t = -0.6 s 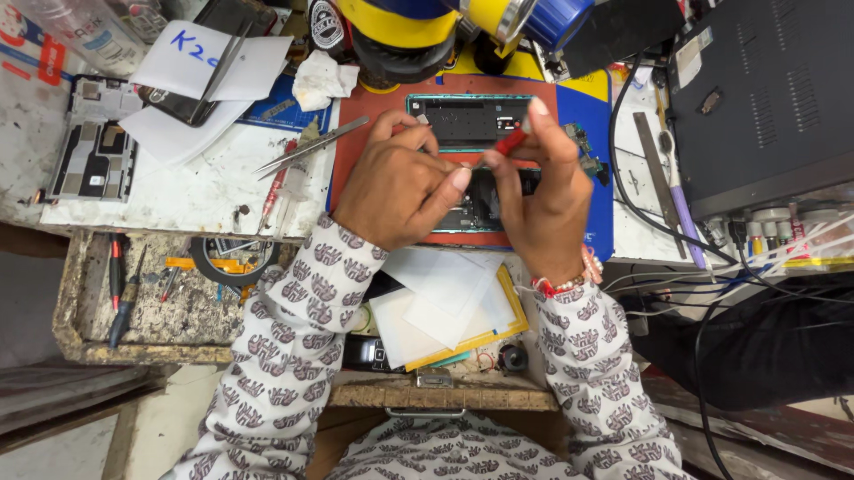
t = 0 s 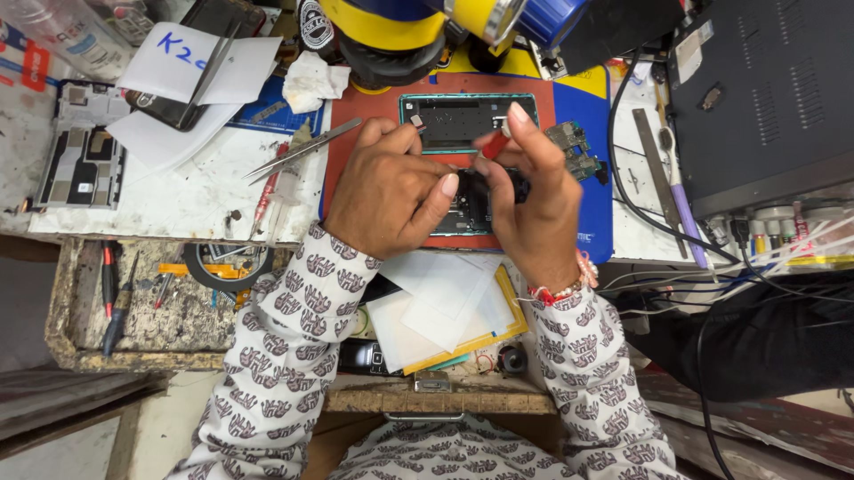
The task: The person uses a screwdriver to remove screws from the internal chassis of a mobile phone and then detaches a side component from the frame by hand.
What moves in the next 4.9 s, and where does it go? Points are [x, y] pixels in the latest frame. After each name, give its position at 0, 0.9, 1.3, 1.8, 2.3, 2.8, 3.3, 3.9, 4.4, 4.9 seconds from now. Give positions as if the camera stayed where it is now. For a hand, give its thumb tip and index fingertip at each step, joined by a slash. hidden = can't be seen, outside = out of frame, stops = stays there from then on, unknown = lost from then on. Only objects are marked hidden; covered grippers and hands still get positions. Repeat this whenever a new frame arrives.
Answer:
red and cream precision screwdriver: [496, 143] [502, 143] [508, 154] [556, 156] [565, 149] [581, 195] [567, 215] [553, 193] [546, 176] [513, 178]
left hand: [456, 180]/[443, 195] [451, 182]/[433, 194] [441, 156]/[436, 154] [439, 110]/[426, 101] [447, 101]/[433, 102] [452, 212]/[450, 200] [458, 228]/[456, 214] [463, 234]/[459, 221] [466, 230]/[448, 200] [418, 198]/[428, 167]
right hand: [487, 159]/[517, 111] [490, 160]/[527, 120] [490, 167]/[538, 134] [524, 162]/[600, 136] [535, 161]/[609, 136] [552, 197]/[661, 185] [531, 214]/[644, 212] [530, 210]/[624, 164] [506, 195]/[610, 150] [489, 194]/[551, 143]

